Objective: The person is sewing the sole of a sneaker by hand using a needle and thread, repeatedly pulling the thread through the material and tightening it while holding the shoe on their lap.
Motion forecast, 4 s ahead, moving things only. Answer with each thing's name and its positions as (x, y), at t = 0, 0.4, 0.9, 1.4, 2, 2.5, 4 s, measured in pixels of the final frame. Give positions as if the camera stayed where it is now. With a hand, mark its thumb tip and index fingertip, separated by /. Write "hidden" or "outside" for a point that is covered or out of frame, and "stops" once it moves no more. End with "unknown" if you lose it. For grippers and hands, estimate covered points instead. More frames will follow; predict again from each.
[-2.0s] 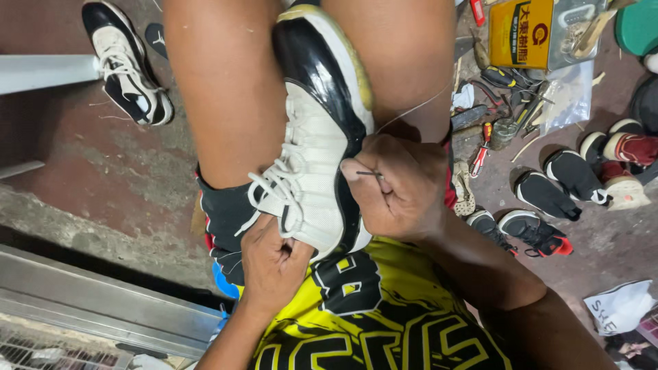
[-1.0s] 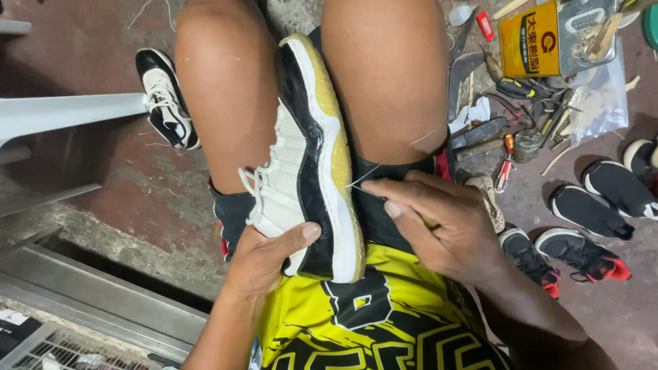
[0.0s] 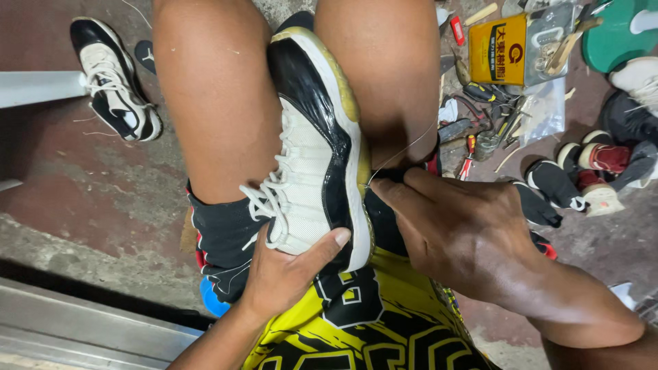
black and white sneaker: (319, 154) (315, 160) (338, 148) (303, 178) (319, 187) (319, 176) (310, 147)
wooden-handled sewing awl: (372, 187) (363, 194) (417, 187) hidden hidden hidden (391, 162)
left hand: (339, 235)/(332, 216) (336, 236)/(331, 215) (305, 260)/(303, 231) (285, 280)/(285, 266) (289, 282)/(265, 252) (277, 261)/(292, 265) (308, 224)/(316, 201)
right hand: (406, 211)/(382, 188) (368, 197)/(376, 194) (396, 192)/(415, 165) (323, 247)/(317, 224) (346, 221)/(351, 206) (319, 215)/(331, 199) (396, 172)/(401, 161)

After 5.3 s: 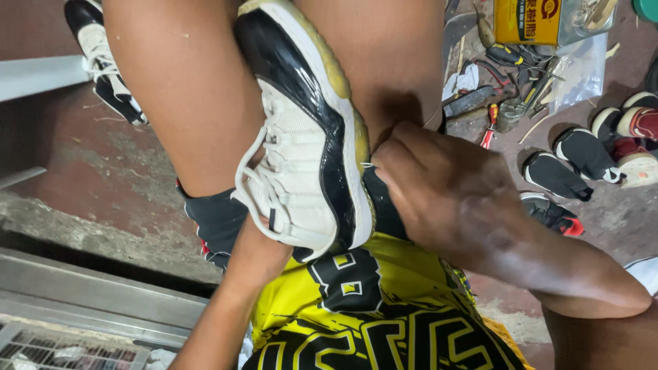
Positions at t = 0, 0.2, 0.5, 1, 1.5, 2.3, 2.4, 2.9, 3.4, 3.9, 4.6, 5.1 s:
black and white sneaker: (305, 134) (306, 131) (305, 136) (305, 134) (304, 124) (312, 122) (318, 118) (256, 136) (291, 123) (311, 138) (307, 148) (310, 158)
wooden-handled sewing awl: (370, 165) (379, 163) (391, 159) (453, 138) (432, 169) (423, 190) (421, 193) (415, 207) (411, 195) (408, 184) (447, 189) (394, 180)
white sewing thread: hidden (428, 113) (412, 130) (392, 151) (374, 160) (366, 186) (367, 169) (305, 180) (354, 137) (374, 127) (375, 152) (371, 160)
left hand: (299, 219)/(301, 186) (302, 219)/(307, 189) (306, 229)/(318, 201) (290, 237)/(301, 224) (367, 193)/(380, 156) (363, 172)/(366, 162) (341, 170)/(341, 163) (263, 174)/(275, 125) (334, 190)/(303, 110) (361, 195)/(330, 91) (266, 230)/(268, 213) (288, 234)/(283, 241)
right hand: (375, 172)/(384, 163) (362, 182)/(384, 171) (366, 183)/(420, 168) (419, 151)/(470, 148) (399, 180)/(448, 168) (387, 228)/(424, 186) (390, 225)/(411, 164) (389, 222)/(382, 214) (448, 136)/(448, 122) (422, 188)/(425, 151) (407, 213)/(411, 152) (337, 211)/(374, 133)

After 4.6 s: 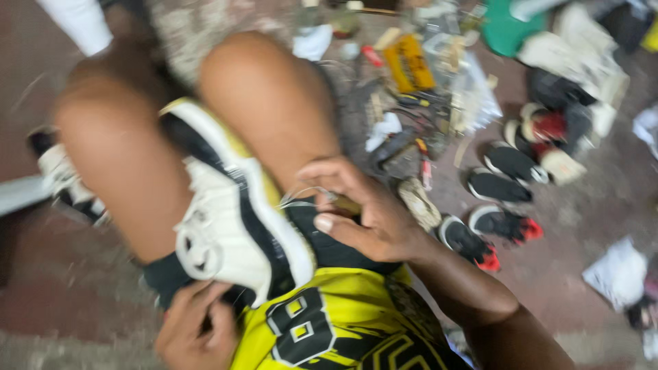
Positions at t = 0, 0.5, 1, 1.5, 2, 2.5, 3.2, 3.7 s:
black and white sneaker: (239, 206) (237, 211) (232, 214) (221, 217) (231, 216) (230, 209) (213, 195) (234, 224)
wooden-handled sewing awl: (337, 200) (298, 207) (296, 205) (314, 221) (293, 216) (274, 216) (254, 202) (392, 101)
white sewing thread: (298, 193) (299, 200) (304, 183) (287, 194) (290, 211) (305, 156) (293, 140) (300, 178)
left hand: (220, 285)/(215, 268) (243, 284)/(240, 293) (168, 322)/(163, 326) (227, 286)/(219, 272) (219, 294)/(215, 313) (244, 288)/(240, 302) (251, 271)/(245, 246) (250, 265)/(237, 227)
right hand: (315, 229)/(299, 181) (266, 246)/(268, 176) (266, 239)/(268, 168) (306, 256)/(288, 178) (289, 222)/(305, 214) (248, 218)/(265, 218) (229, 211)/(244, 209) (384, 122)/(367, 131)

